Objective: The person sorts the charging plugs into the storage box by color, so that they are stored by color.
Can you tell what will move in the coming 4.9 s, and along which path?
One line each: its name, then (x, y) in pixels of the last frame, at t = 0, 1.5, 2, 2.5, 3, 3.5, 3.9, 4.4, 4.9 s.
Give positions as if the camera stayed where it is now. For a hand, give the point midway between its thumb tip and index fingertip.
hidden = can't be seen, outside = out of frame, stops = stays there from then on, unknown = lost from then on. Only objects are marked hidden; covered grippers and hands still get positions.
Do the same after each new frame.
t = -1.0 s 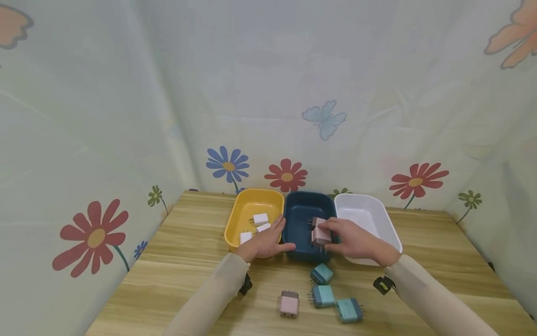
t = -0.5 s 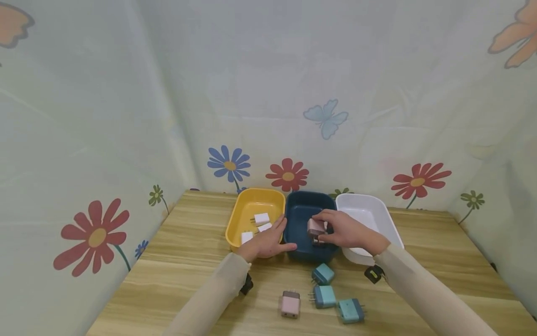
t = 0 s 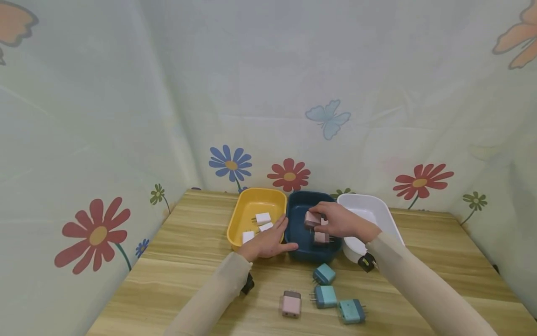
pink charging plug: (313, 218) (306, 216) (304, 216) (301, 221) stops
right hand: (304, 220) (297, 216) (296, 216) (299, 211) (306, 211) (302, 227) (301, 249) (297, 276) (291, 295)

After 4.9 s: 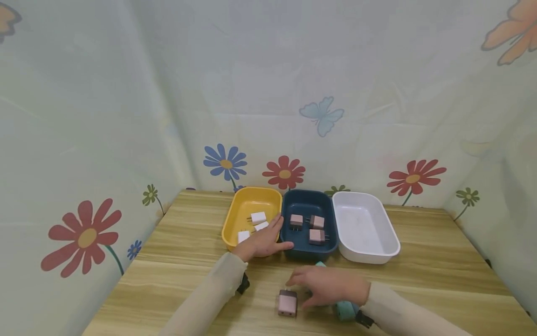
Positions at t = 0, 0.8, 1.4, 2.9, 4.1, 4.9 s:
pink charging plug: (288, 302) (288, 303) (289, 302) (304, 262) (309, 231) (306, 232)
right hand: (288, 294) (280, 300) (281, 298) (296, 259) (301, 227) (296, 230)

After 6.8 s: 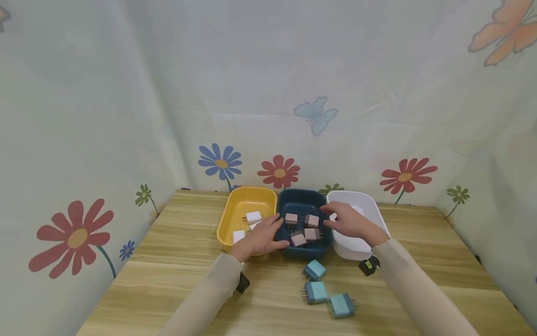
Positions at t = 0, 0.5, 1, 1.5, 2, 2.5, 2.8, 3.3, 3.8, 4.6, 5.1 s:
teal charging plug: (316, 292) (316, 292) (316, 292) (316, 292) (316, 291) (317, 293) (316, 290) (318, 273) (327, 255) (333, 239) (340, 234)
left hand: (281, 229) (301, 240) (311, 267) (314, 282) (313, 288) (311, 293) (312, 287) (314, 272) (322, 254) (328, 237) (335, 231)
right hand: (316, 215) (350, 218) (367, 225) (369, 232) stops

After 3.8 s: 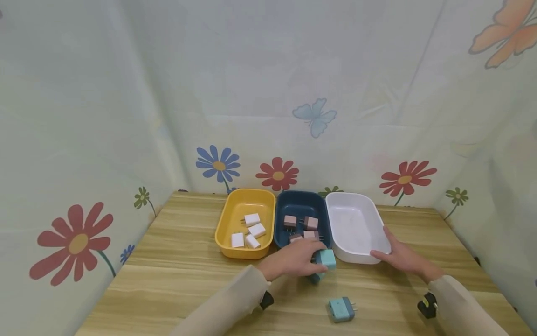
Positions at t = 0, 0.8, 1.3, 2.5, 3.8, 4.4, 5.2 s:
teal charging plug: (326, 259) (332, 242) (339, 237) (347, 228) (346, 220) (346, 221) (362, 233)
left hand: (321, 258) (327, 240) (334, 234) (341, 226) (340, 218) (340, 219) (335, 217)

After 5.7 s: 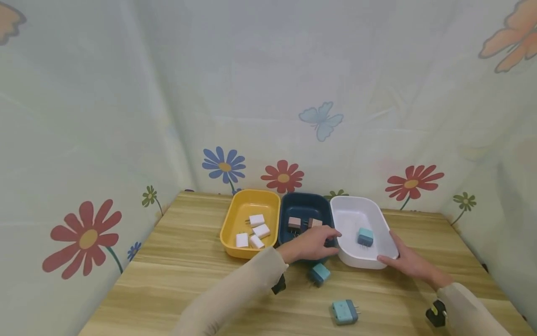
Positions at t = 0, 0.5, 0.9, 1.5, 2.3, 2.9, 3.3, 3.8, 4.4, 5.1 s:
teal charging plug: (320, 273) (320, 273) (319, 273) (319, 276) (319, 282) (320, 283) (328, 279) (342, 264) (351, 247) (350, 240)
left hand: (333, 241) (321, 259) (319, 271) (318, 275) (317, 279) (316, 283) (324, 278) (338, 263) (346, 247) (345, 237)

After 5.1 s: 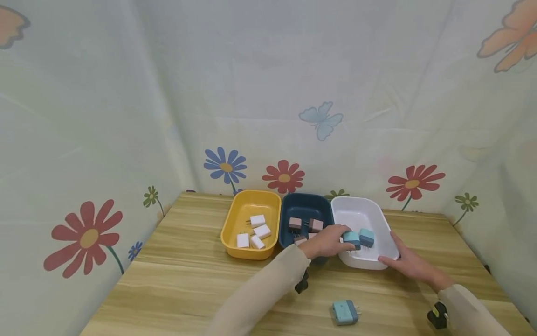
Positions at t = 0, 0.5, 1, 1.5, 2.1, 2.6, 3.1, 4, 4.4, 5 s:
left hand: (346, 237) (347, 235) (346, 234) (344, 229) (335, 224) (332, 241) (338, 275) (342, 307) (342, 308) (337, 302)

